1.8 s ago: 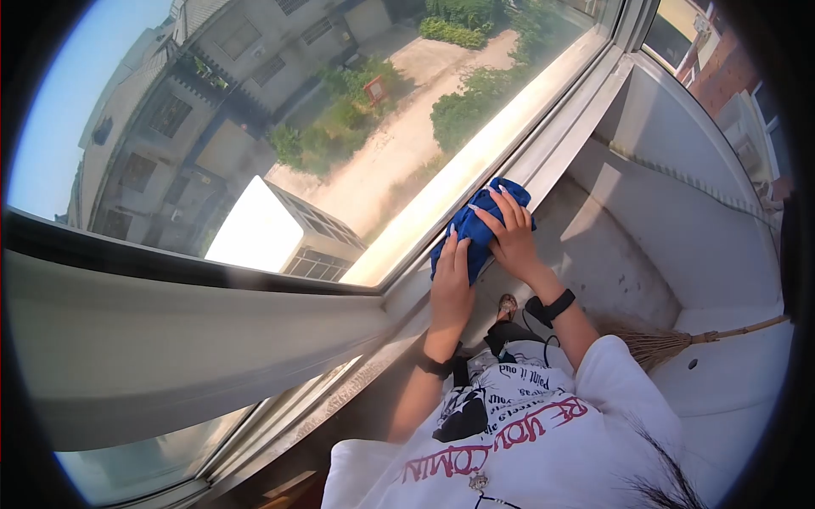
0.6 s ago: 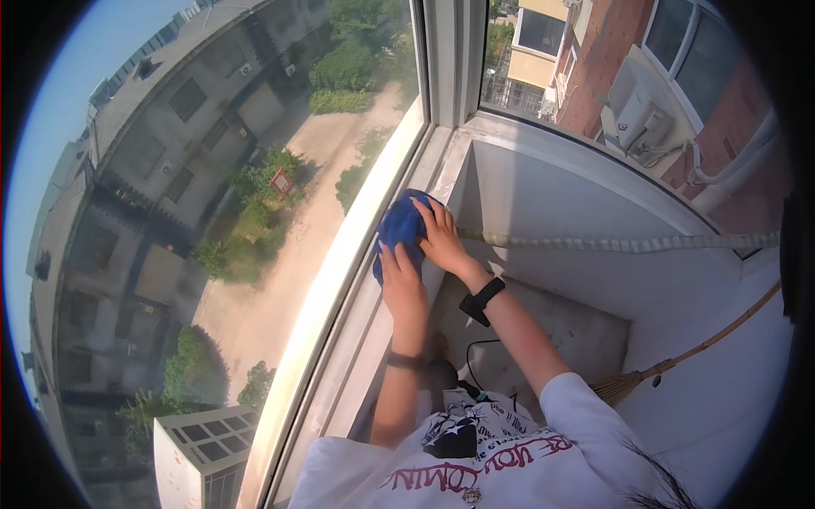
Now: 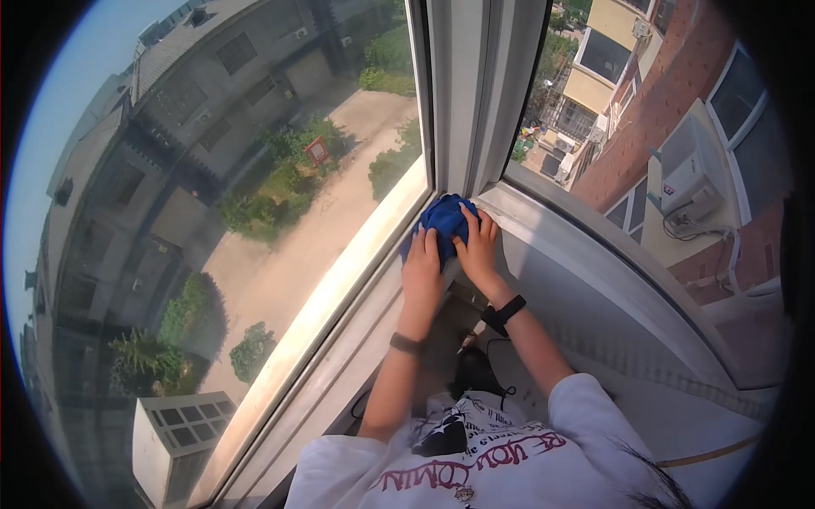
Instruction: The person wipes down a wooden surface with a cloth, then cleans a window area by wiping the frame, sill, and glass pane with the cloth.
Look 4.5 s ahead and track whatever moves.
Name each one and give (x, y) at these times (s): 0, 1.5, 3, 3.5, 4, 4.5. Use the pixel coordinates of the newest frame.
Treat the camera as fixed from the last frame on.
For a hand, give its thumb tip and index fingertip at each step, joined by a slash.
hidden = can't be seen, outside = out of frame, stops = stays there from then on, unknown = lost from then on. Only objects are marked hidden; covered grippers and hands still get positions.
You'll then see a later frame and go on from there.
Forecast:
blue cloth: (444, 221) (372, 335) (491, 339) (505, 358) (495, 375) (493, 339)
left hand: (430, 261)/(430, 231) (327, 328)/(338, 332) (474, 366)/(466, 349) (480, 358)/(486, 356) (480, 339)/(484, 331) (488, 340)/(490, 329)
right hand: (454, 238)/(463, 207) (399, 319)/(403, 306) (534, 323)/(529, 314) (514, 349)/(504, 346) (535, 406)/(521, 388) (506, 343)/(500, 337)

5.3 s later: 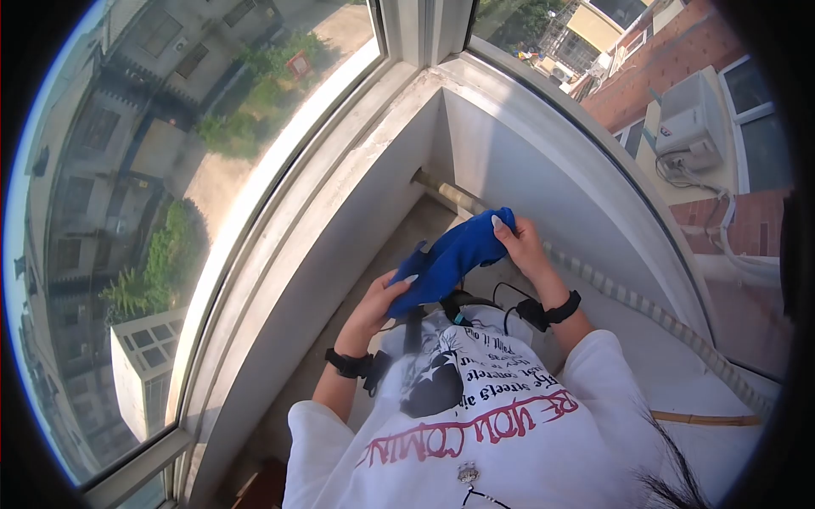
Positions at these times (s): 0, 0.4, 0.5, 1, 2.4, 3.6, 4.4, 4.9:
blue cloth: (451, 257) (421, 257) (420, 254) (432, 261) (415, 273) (395, 231) (415, 230) (419, 231)
left hand: (400, 274)/(410, 270) (353, 291)/(352, 294) (344, 293)/(343, 298) (356, 288)/(337, 284) (326, 332)/(324, 309) (403, 234)/(412, 250) (420, 228)/(421, 234) (393, 251)/(405, 233)
right hand: (495, 220)/(489, 228) (511, 221)/(511, 236) (521, 214)/(517, 227) (497, 220)/(506, 224) (517, 215)/(506, 222) (422, 264)/(417, 247) (438, 283)/(419, 256) (441, 254)/(423, 209)

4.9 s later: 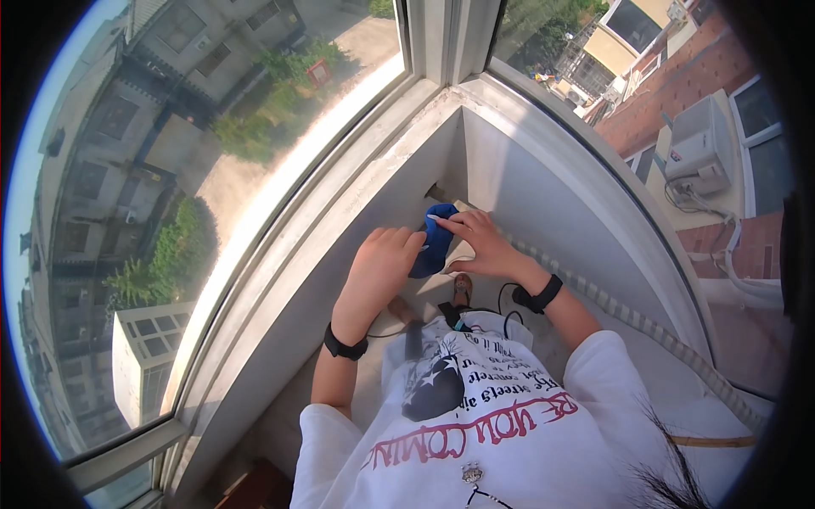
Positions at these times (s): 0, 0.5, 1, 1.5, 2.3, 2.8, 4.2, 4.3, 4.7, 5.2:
blue cloth: (434, 241) (425, 262) (370, 242) (338, 201) (337, 195) (371, 162) (395, 109) (388, 116) (323, 191) outside
left hand: (409, 258)/(421, 241) (367, 282)/(383, 259) (275, 270)/(281, 241) (312, 252)/(312, 236) (354, 222)/(340, 189) (388, 183)/(377, 151) (417, 128)/(409, 103) (411, 137)/(403, 114) (342, 227)/(336, 195) (404, 8)/outside
right hand: (452, 265)/(439, 221) (464, 261)/(468, 246) (427, 186)/(431, 165) (394, 189)/(387, 178) (352, 221)/(340, 194) (392, 179)/(378, 156) (418, 109)/(406, 97) (412, 115)/(400, 107) (349, 201)/(338, 190) (448, 7)/outside

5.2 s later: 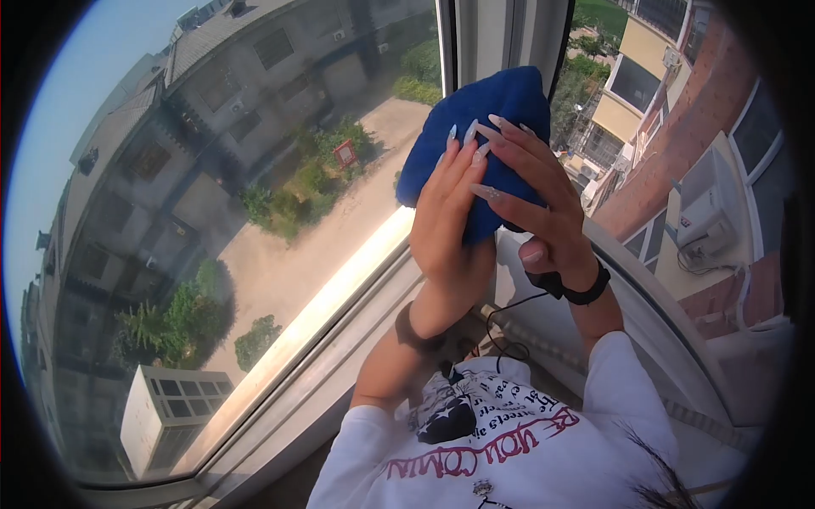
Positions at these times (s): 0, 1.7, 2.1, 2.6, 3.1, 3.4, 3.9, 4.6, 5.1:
blue cloth: (474, 140) hidden (482, 112) (441, 248) (362, 332) (366, 340) (398, 303) (405, 148) (422, 169)

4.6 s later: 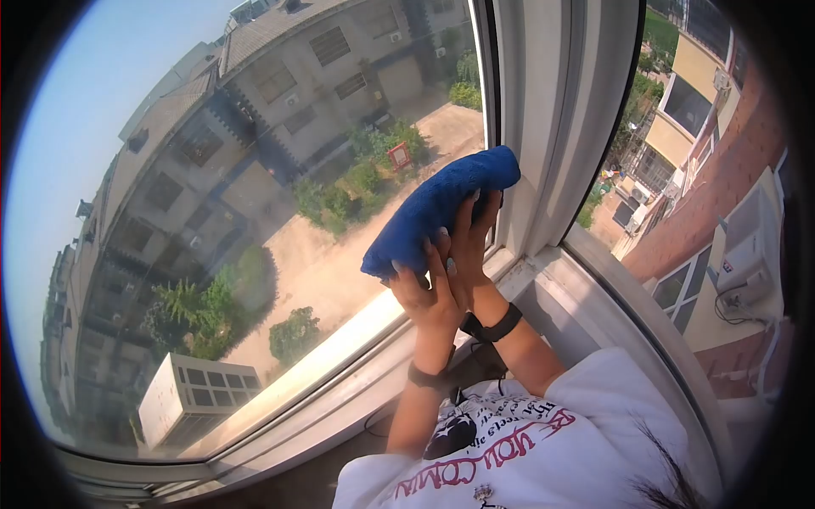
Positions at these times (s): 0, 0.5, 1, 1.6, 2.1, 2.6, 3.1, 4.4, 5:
blue cloth: (439, 206) (456, 233) (365, 265) (389, 298) (280, 317) (304, 377) (284, 361) (225, 434) (167, 456)
left hand: (447, 268)/(428, 248) (464, 300)/(420, 273) (393, 330)/(354, 315) (424, 348)/(388, 324) (359, 381)/(316, 357) (316, 428)/(303, 417) (304, 398)/(290, 397) (247, 455)/(232, 438) (206, 467)/(190, 459)
right hand: (433, 228)/(465, 188) (432, 261)/(459, 213) (346, 321)/(325, 290) (369, 334)/(366, 301) (252, 398)/(220, 371) (302, 410)/(278, 401) (272, 403)/(254, 386) (220, 470)/(201, 451) (177, 486)/(155, 476)

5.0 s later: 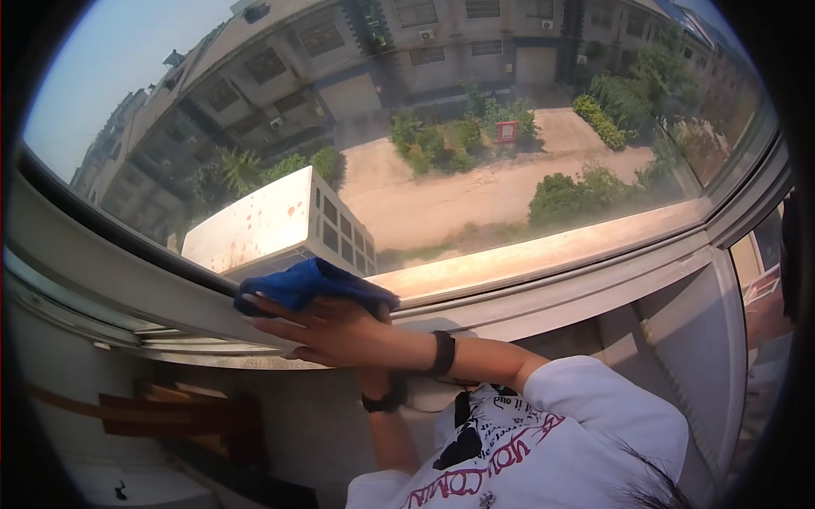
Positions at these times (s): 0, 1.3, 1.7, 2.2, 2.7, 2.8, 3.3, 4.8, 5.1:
blue cloth: (316, 288) (330, 202) (221, 237) (217, 274) (237, 276) (271, 287) (317, 324) (295, 348) (311, 359)
left hand: (385, 328)/(366, 305) (377, 263)/(369, 233) (302, 306)/(289, 291) (274, 327)/(257, 309) (277, 326)/(258, 309) (298, 331)/(283, 315) (313, 354)/(307, 340) (319, 351)/(291, 360) (330, 368)/(305, 372)
right hand: (302, 355)/(260, 324) (263, 287)/(245, 223) (191, 319)/(152, 292) (192, 358)/(160, 334) (217, 341)/(190, 317) (244, 347)/(221, 322) (291, 374)/(281, 340) (307, 376)/(297, 343) (330, 399)/(316, 363)

